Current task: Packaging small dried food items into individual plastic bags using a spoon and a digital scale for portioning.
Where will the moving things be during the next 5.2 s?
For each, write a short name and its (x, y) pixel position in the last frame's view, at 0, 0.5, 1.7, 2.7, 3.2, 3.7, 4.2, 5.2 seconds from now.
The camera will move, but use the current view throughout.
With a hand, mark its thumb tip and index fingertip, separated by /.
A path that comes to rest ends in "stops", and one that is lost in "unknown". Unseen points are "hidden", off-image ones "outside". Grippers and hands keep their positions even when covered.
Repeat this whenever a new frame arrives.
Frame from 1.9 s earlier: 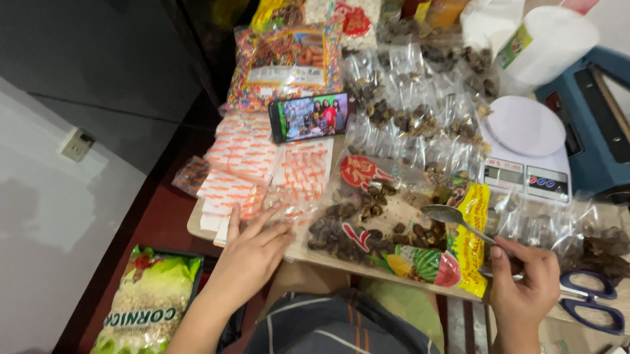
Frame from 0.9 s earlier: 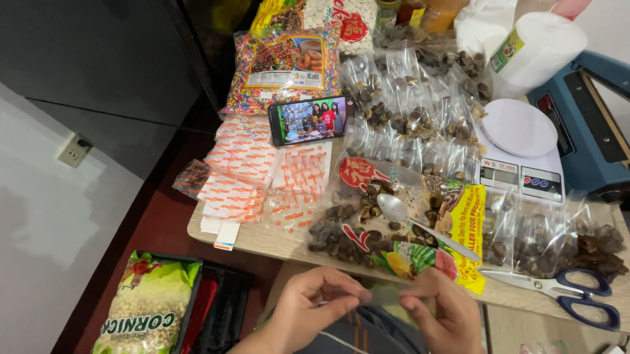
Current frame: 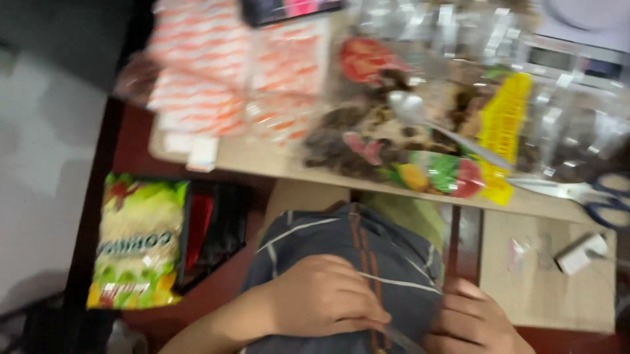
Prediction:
metal spoon: (443, 129) (443, 129) (443, 129) (498, 84) (443, 102) (428, 132) (528, 80) (525, 45)
small clear plastic bag: (406, 339) (347, 326) (404, 226) (341, 186) (337, 184) (339, 153) (390, 91) (392, 88)
left hand: (380, 328)/(387, 321) (333, 321)/(347, 314) (366, 222)/(370, 215) (315, 189)/(320, 184) (311, 188)/(317, 182) (311, 160)/(321, 155) (365, 96)/(369, 95) (363, 97)/(374, 91)
right hand: (427, 343)/(426, 341) (389, 320)/(403, 333) (473, 204)/(465, 193) (530, 100)/(503, 86) (457, 111)/(445, 101) (480, 132)/(456, 131) (620, 86)/(574, 84) (617, 35)/(566, 42)

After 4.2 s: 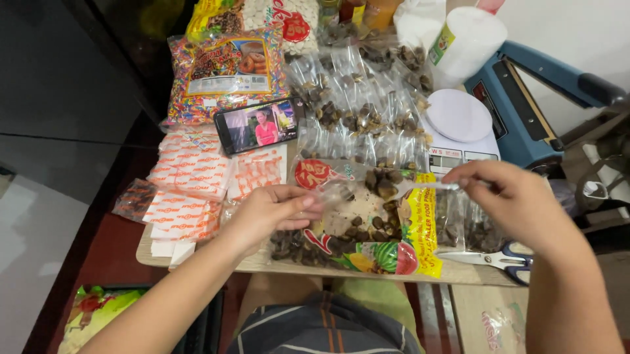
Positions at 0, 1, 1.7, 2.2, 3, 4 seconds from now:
metal spoon: (415, 185) (406, 165) (386, 167) (440, 148) (388, 201) (403, 170)
small clear plastic bag: (330, 197) (333, 194) (335, 192) (343, 189) (314, 190) (314, 214)
left hand: (311, 202)/(316, 200) (312, 202)/(321, 196) (332, 207)/(340, 187) (339, 206)/(349, 182) (312, 200)/(320, 175) (309, 232)/(320, 205)
right hand: (469, 186)/(445, 185) (454, 158)/(431, 162) (422, 166)/(405, 161) (501, 165)/(480, 149) (425, 202)/(409, 199) (455, 174)/(435, 167)

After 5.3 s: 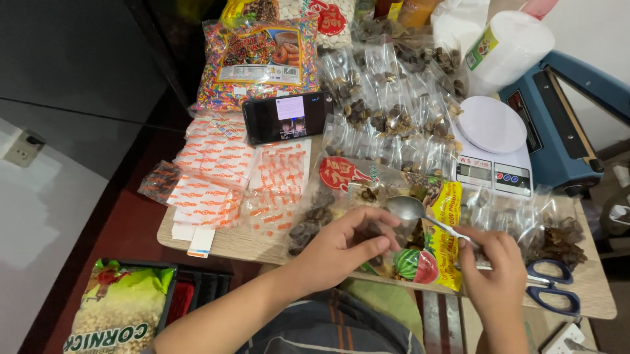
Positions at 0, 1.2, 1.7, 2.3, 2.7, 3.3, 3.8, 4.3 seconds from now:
small clear plastic bag: (376, 236) (406, 37) (420, 30) (430, 23) (417, 33) (403, 52) (400, 52) hidden
left hand: (386, 241)/(399, 227) (417, 26)/(413, 23) (423, 20)/(422, 23) outside/(431, 4) (423, 3)/(419, 11) (397, 28)/(402, 31) (389, 36)/(371, 30) (277, 244)/(281, 230)

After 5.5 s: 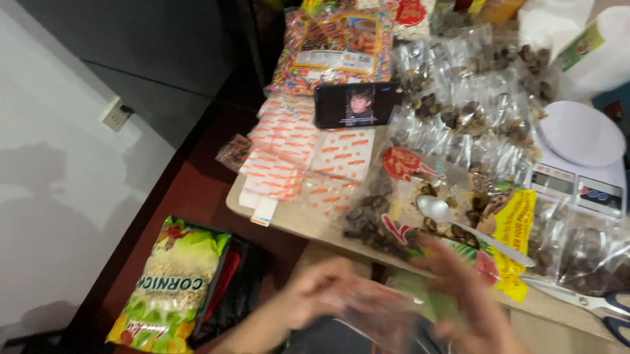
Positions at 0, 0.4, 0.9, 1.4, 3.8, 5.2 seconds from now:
empty clear wrapper with orange print: (374, 305) (370, 276) (389, 296) (388, 302) hidden (404, 164)
nearly empty orange-print sleeve of bags: (261, 169) (261, 169) (264, 167) (179, 167) (271, 181) (271, 181)
thick orange-print pack of bags: (285, 135) (285, 135) (285, 135) (285, 135) (285, 135) (320, 92)
left hand: (346, 296)/(340, 289) (311, 269)/(310, 264) (226, 157)/(222, 146) (142, 158)/(145, 161) (332, 310)/(355, 304) (269, 131)/(258, 131)
right hand: (442, 320)/(443, 245) (411, 289)/(421, 288) (434, 280)/(407, 281) (423, 281)/(400, 276) (251, 334)/(259, 336) (327, 123)/(336, 60)

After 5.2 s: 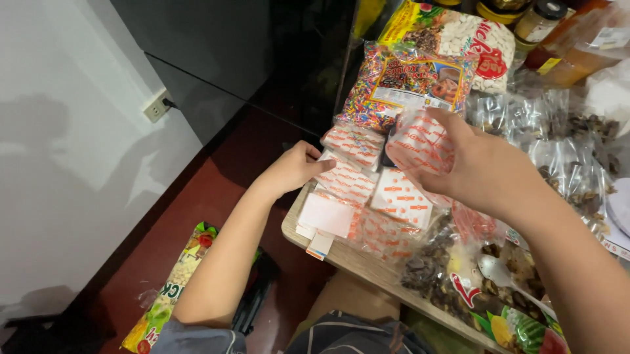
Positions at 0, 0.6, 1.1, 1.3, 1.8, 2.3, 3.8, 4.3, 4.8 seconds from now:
empty clear wrapper with orange print: (474, 222) (478, 228) (432, 225) (430, 224) (427, 222) (434, 184) hidden hidden hidden
thick orange-print pack of bags: (421, 146) (426, 152) (381, 157) (339, 167) (351, 182) (351, 182) (425, 116) (338, 155) (355, 168)
flat orange-print pack of bags: (346, 179) (346, 179) (285, 120) (282, 115) (313, 148) (271, 234) (326, 168) (307, 187) (291, 183)
left hand: (334, 163)/(319, 159) (339, 168)/(332, 158) (260, 119)/(258, 108) (249, 125)/(253, 120) (266, 158)/(278, 136) (237, 222)/(249, 228) (302, 150)/(307, 150) (283, 159)/(294, 160) (250, 167)/(257, 158)
right hand: (420, 177)/(433, 112) (398, 167)/(429, 121) (361, 178)/(383, 129) (344, 194)/(342, 143) (402, 165)/(395, 148) (455, 190)/(455, 173) (417, 154)/(430, 98) (339, 181)/(339, 139) (397, 196)/(354, 174)

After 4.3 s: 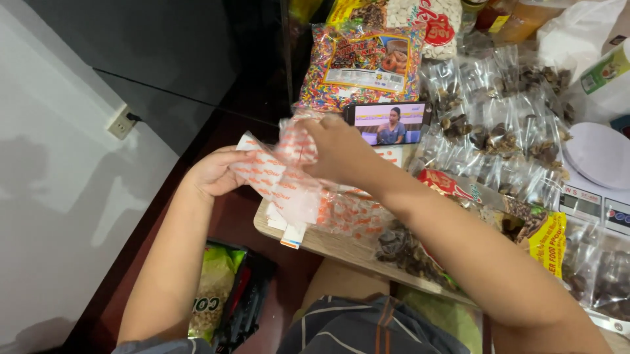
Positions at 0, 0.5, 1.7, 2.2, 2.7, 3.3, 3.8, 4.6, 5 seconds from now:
thick orange-print pack of bags: (298, 143) (317, 153) stops
flat orange-print pack of bags: (278, 179) (248, 177) (385, 270) (394, 278) (366, 274) (383, 194) (386, 186) stops
left hand: (249, 155)/(261, 154) (209, 166)/(216, 157) (372, 212)/(378, 181) (363, 277)/(367, 247) (345, 253)/(350, 246) (374, 170)/(381, 158) (363, 226)/(375, 213) (365, 216)/(374, 215) (370, 221)/(373, 222)
right hand: (303, 168)/(298, 127) (343, 172)/(307, 158) (418, 304)/(384, 273) (399, 293)/(388, 267) (420, 296)/(410, 239) (498, 306)/(490, 266) (523, 325)/(505, 299) (481, 313)/(462, 298) (482, 312)/(461, 300)

